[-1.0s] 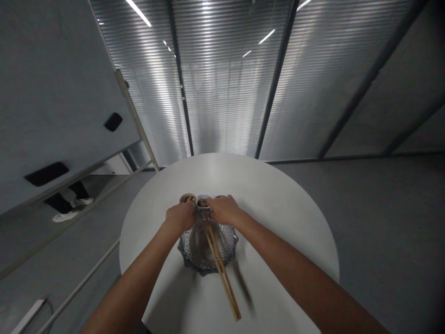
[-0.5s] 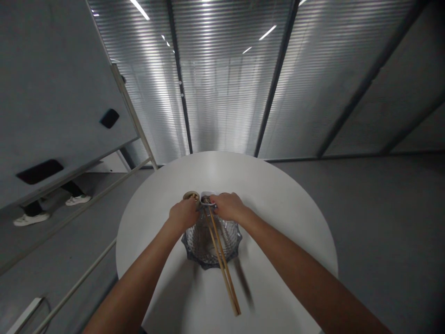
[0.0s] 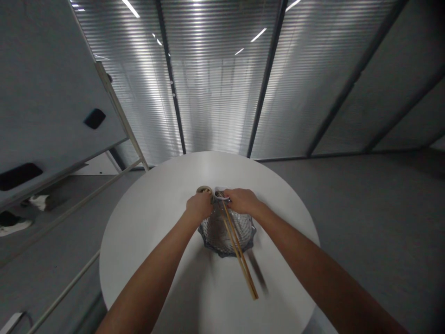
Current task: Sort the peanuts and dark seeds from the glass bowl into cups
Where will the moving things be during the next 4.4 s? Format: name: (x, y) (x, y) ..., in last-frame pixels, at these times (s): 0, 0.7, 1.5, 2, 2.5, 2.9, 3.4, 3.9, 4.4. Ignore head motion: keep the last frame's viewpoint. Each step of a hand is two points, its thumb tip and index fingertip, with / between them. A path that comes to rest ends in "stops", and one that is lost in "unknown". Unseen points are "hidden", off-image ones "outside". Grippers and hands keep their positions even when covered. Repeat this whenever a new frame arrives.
patterned glass bowl: (227, 229) (269, 213) (272, 208) stops
pair of wooden chopsticks: (241, 253) (281, 231) (287, 226) stops
round beige cup: (204, 192) (244, 180) (248, 181) stops
white square cup: (221, 195) (261, 184) stops
left hand: (210, 205)/(209, 202) (251, 190)/(249, 189) (243, 193)/(244, 187) (187, 258)/(186, 237) (191, 266)/(187, 240) stops
right hand: (228, 204)/(226, 199) (266, 193)/(265, 186) unknown

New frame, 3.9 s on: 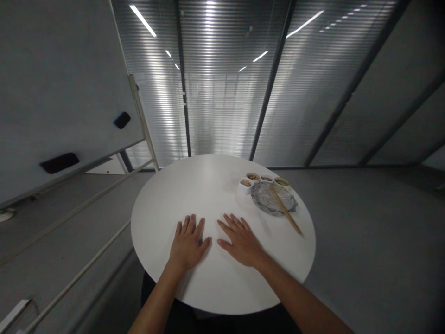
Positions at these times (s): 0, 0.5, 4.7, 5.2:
patterned glass bowl: (273, 199) (273, 199) (271, 199) (259, 202)
pair of wooden chopsticks: (286, 212) (286, 212) (278, 212) (267, 216)
round beige cup: (252, 178) (252, 178) (250, 176) (240, 180)
white square cup: (266, 180) (266, 180) hidden (253, 182)
round pale green cup: (281, 184) (281, 184) hidden (268, 181)
left hand: (209, 238)/(203, 219) (209, 238)/(203, 220) (253, 183)/(252, 184) (242, 187)/(241, 187)

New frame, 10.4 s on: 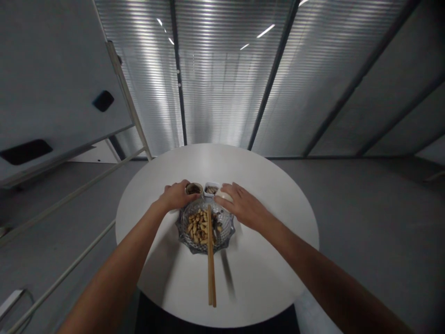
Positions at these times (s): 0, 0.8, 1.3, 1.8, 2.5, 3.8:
round beige cup: (193, 190) (193, 191) (194, 190) (191, 187) (187, 206) (185, 186)
round pale green cup: (223, 197) (221, 199) (237, 190) (237, 193) stops
left hand: (198, 194)/(190, 187) (199, 194)/(191, 181) (203, 195)/(193, 192) (198, 193)/(192, 181) (181, 214)/(194, 195) (190, 192)/(183, 177)
right hand: (230, 203)/(213, 201) (224, 206)/(212, 203) (227, 199)/(241, 181) (229, 201)/(241, 186) stops

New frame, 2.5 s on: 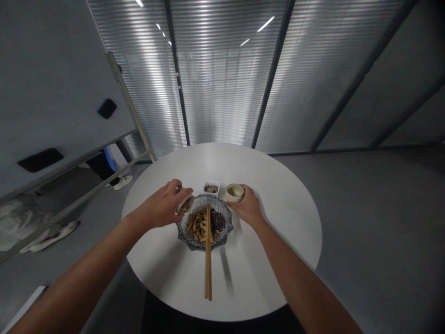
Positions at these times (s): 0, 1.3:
round beige cup: (184, 204) (183, 186)
left hand: (180, 213)/(192, 194) (190, 191)/(183, 177)

